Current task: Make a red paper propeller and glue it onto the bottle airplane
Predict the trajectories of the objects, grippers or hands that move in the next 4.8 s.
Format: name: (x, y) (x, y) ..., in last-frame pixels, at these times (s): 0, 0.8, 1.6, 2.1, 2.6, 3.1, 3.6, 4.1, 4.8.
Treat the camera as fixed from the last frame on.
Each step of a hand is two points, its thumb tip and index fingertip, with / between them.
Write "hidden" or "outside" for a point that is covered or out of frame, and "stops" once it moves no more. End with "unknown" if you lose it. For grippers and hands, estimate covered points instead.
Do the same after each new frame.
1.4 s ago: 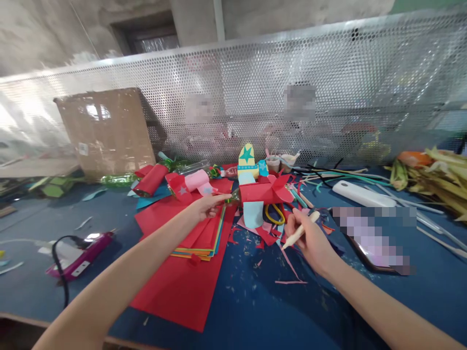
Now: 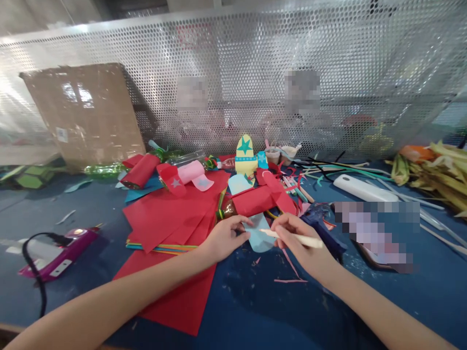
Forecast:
red bottle airplane with light blue wings: (253, 201) (252, 214) stops
cream marker pen: (292, 237) (277, 242) (268, 238) (268, 238) (275, 234) (269, 246) (269, 243) (268, 238) (269, 237)
left hand: (250, 234)/(252, 227) (241, 271)/(244, 255) (242, 275)/(249, 258) (242, 274)/(248, 259) stops
right hand: (277, 226)/(276, 237) (263, 230)/(269, 241) (259, 235)/(261, 240) (258, 236)/(261, 241) (267, 232)/(273, 238) (259, 242)/(266, 251) (258, 240)/(265, 249) (258, 237)/(260, 240) (261, 236)/(261, 237)

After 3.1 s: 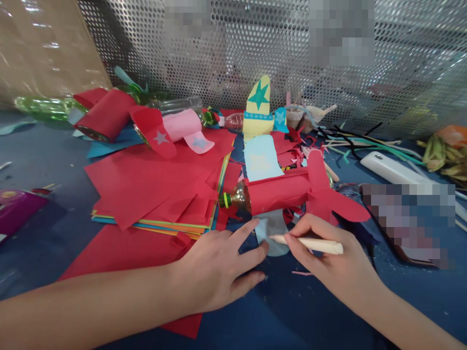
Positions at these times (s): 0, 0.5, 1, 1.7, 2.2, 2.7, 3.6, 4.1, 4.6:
cream marker pen: (306, 243) (305, 238) (301, 229) (302, 228) (304, 226) (311, 231) (308, 240) (298, 236) (333, 242)
right hand: (289, 235)/(300, 249) (287, 232)/(295, 244) (286, 226)/(286, 229) (288, 225)/(288, 226) (290, 224)/(289, 225) (296, 226)/(302, 234) (290, 231)/(299, 244) (282, 230)/(284, 236) (308, 223)/(322, 247)

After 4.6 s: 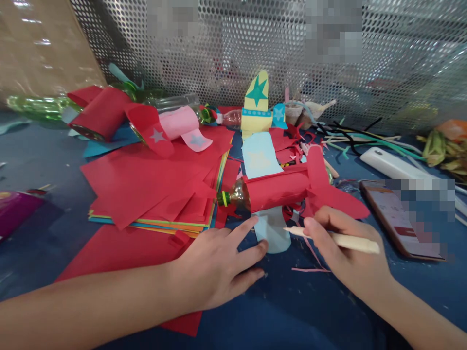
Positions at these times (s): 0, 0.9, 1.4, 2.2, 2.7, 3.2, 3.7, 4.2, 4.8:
cream marker pen: (332, 238) (317, 231) stops
right hand: (307, 219)/(321, 244) (297, 219)/(316, 238) (297, 218)/(316, 236) stops

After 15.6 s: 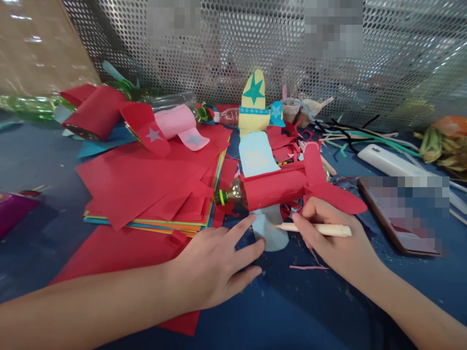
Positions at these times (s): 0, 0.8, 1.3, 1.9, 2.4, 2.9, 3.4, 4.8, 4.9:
cream marker pen: (313, 228) (318, 228) (312, 228) (318, 227) (305, 233) (299, 232) stops
right hand: (297, 216)/(314, 231) (301, 215)/(319, 232) (294, 216)/(310, 230) (301, 216)/(318, 232) (291, 226)/(295, 230) (283, 224)/(292, 234) stops

